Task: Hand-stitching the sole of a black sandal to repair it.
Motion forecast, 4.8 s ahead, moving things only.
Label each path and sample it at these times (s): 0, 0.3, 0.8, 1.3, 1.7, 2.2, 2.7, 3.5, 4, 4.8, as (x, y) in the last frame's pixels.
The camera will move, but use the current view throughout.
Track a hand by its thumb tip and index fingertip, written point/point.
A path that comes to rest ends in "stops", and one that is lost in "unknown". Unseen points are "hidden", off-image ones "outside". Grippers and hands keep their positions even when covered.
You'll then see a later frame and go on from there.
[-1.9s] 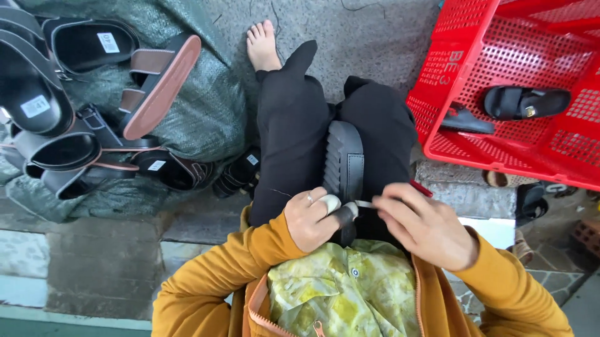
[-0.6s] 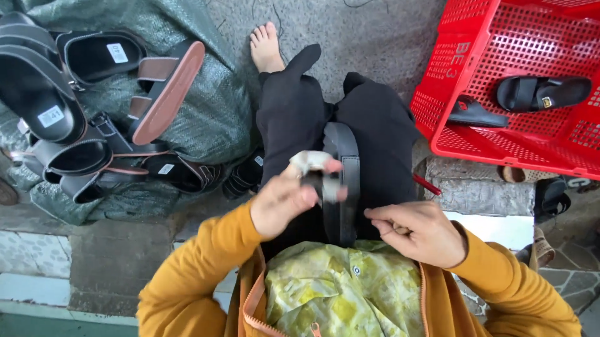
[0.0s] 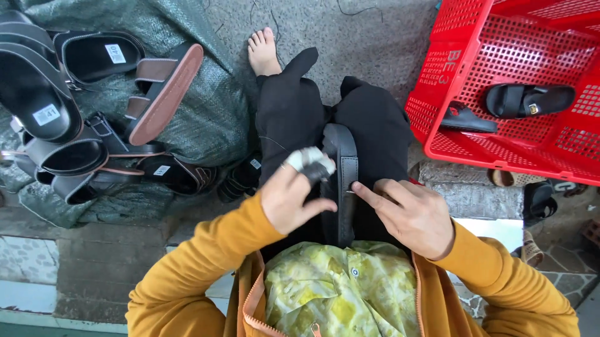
black slide sandal: (340, 183) (339, 187) (343, 190) (342, 196) (349, 189) (338, 186) (338, 189) stops
wooden-handled stitching awl: (382, 196) (382, 199) (373, 203) (379, 208) (363, 203) (414, 210) (478, 217) (386, 197) (386, 196) (377, 200)
thin dark stitching thread: (275, 143) hidden hidden hidden hidden (273, 201) (288, 190) (315, 170) (267, 156) (266, 189)
left hand: (342, 200)/(333, 158) (342, 210)/(330, 172) (343, 219)/(322, 210) (350, 225)/(336, 176) (335, 231)/(337, 223) (350, 213)/(359, 197) (351, 225)/(333, 200) (301, 147)/(301, 116) (351, 211)/(326, 181) (352, 219)/(337, 169)
right hand: (377, 196)/(352, 183) (378, 201)/(354, 184) (365, 207)/(357, 191) (380, 210)/(351, 196) (367, 211)/(361, 194) (422, 214)/(385, 201) (513, 210)/(499, 182) (385, 203)/(358, 187) (383, 202)/(356, 185) (372, 206)/(351, 192)

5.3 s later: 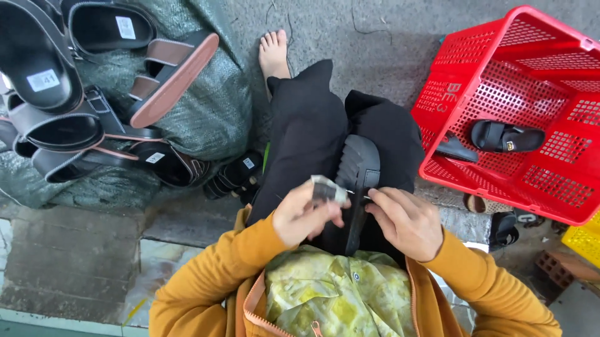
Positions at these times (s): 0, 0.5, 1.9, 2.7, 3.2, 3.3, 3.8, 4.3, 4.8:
wooden-handled stitching awl: (367, 198) (375, 222) (390, 189) (368, 190) (376, 210) (378, 214) (395, 198) (389, 210) (392, 184)
thin dark stitching thread: (279, 186) (288, 190) (286, 140) hidden hidden hidden hidden (340, 150) (279, 140)
left hand: (337, 206)/(342, 194) (360, 207)/(361, 205) (350, 202)/(339, 161) (335, 215)/(344, 193) (359, 202)/(373, 187) (358, 204)/(360, 202) (362, 213)/(331, 194) (324, 64)/(336, 94) (350, 196)/(341, 156)
right hand: (370, 205)/(368, 188) (402, 223)/(379, 211) (385, 194)/(360, 176) (368, 196)/(367, 181) (423, 213)/(397, 197) (397, 219)/(383, 207) (381, 214)/(383, 181) (379, 197)/(370, 190) (388, 189)/(364, 173)

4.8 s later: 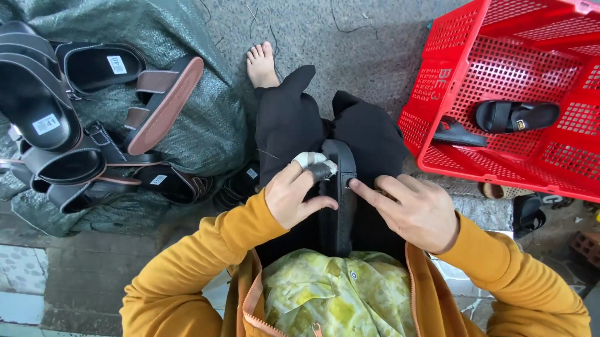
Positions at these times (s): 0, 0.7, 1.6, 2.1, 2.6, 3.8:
wooden-handled stitching awl: (382, 192) (356, 193) (430, 201) (390, 206) (384, 183) (384, 195)
thin dark stitching thread: (268, 154) hidden (377, 180) (326, 141) (273, 136) hidden
left hand: (342, 205)/(330, 166) (329, 205)/(332, 193) (347, 221)/(331, 194) (305, 64)/(324, 94) (343, 207)/(331, 166) (349, 213)/(334, 179)
right hand: (379, 197)/(353, 181) (365, 205)/(358, 187) (431, 206)/(437, 159) (373, 199)/(360, 199) (380, 188)/(355, 178) (381, 202)/(357, 189)

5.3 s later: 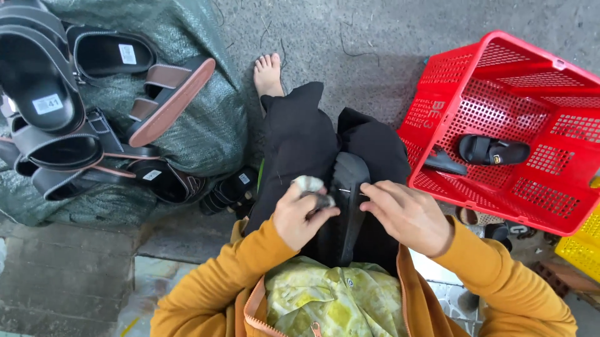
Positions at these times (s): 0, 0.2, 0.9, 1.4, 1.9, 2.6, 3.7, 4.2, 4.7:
black slide sandal: (349, 204) (352, 201) (354, 194) (352, 200) (354, 198) (348, 198) (360, 193) (354, 195) (361, 198)
wooden-handled stitching awl: (362, 193) (362, 193) (377, 202) (390, 211) hidden hidden (382, 189) (380, 194) (390, 207)
thin dark stitching thread: hidden hidden (293, 188) hidden hidden hidden hidden hidden (349, 148)
left hand: (348, 213)/(323, 211) (335, 213)/(340, 208) (368, 207)/(355, 216) (351, 212)/(330, 194) (306, 70)/(320, 84) (356, 198)/(344, 173) (372, 201)/(356, 207) (360, 201)/(334, 169) (345, 83)/(357, 110)
right hand: (368, 202)/(359, 184) (374, 203)/(366, 187) (395, 212)/(380, 204) (381, 214)/(381, 178) (385, 200)/(377, 187) (381, 191)/(359, 177) (398, 202)/(383, 192) (387, 190)/(371, 173) (390, 180)/(369, 172)

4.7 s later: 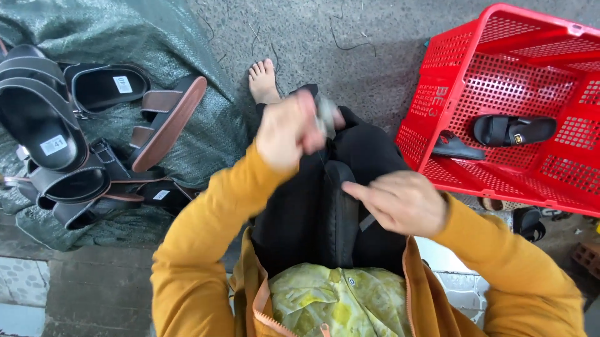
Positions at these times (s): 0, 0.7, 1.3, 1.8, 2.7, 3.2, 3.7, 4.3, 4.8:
black slide sandal: (340, 213) (332, 208) (332, 208) (333, 212) (340, 210) (333, 212) (335, 211) (321, 215) (321, 215)
wooden-handled stitching awl: (369, 220) (379, 191) (377, 196) (375, 200) (355, 203) (358, 201) (361, 199) (366, 231) (338, 218)
thin dark stitching thread: (324, 164) (271, 162) (262, 164) (260, 168) (325, 188) (361, 199) (352, 202) (340, 206) hidden
left hand: (311, 101)/(329, 125) (340, 213)/(318, 186) (331, 211)/(322, 179) (338, 214)/(316, 190) (324, 228)/(323, 220) (349, 217)/(332, 195) (345, 230)/(328, 191) (305, 193)/(291, 188) (298, 188)/(284, 194)
right hand: (368, 193)/(346, 186) (371, 196)/(349, 186) (376, 208)/(344, 184) (373, 209)/(346, 193) (356, 209)/(351, 195) (408, 217)/(376, 196) (362, 205)/(358, 199) (352, 227)/(349, 232) (330, 222)/(332, 232)

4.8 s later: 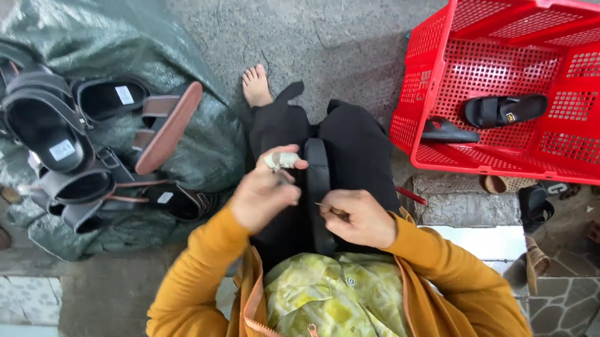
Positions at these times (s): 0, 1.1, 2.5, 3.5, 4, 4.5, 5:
black slide sandal: (319, 194) (319, 194) (319, 194) (319, 194) (314, 198) (316, 161) (255, 171)
wooden-handled stitching awl: (336, 212) (398, 182) (365, 189) (349, 159) (340, 144) (355, 157) (364, 165)
red-handled thread snips: (411, 196) (384, 189) (340, 182) (313, 197) (316, 142) (380, 234) (385, 178)
left hand: (296, 185)/(283, 192) (316, 216)/(306, 188) (313, 177)/(305, 168) (300, 197)/(292, 192) (310, 217)/(302, 202) (331, 223)/(297, 163) (266, 222)/(248, 188)
right hand: (329, 216)/(330, 225) (396, 194)/(399, 188) (340, 184)/(338, 173) (326, 179)/(326, 176) (312, 156)/(320, 132) (362, 233)/(371, 223) (391, 182)/(388, 178)

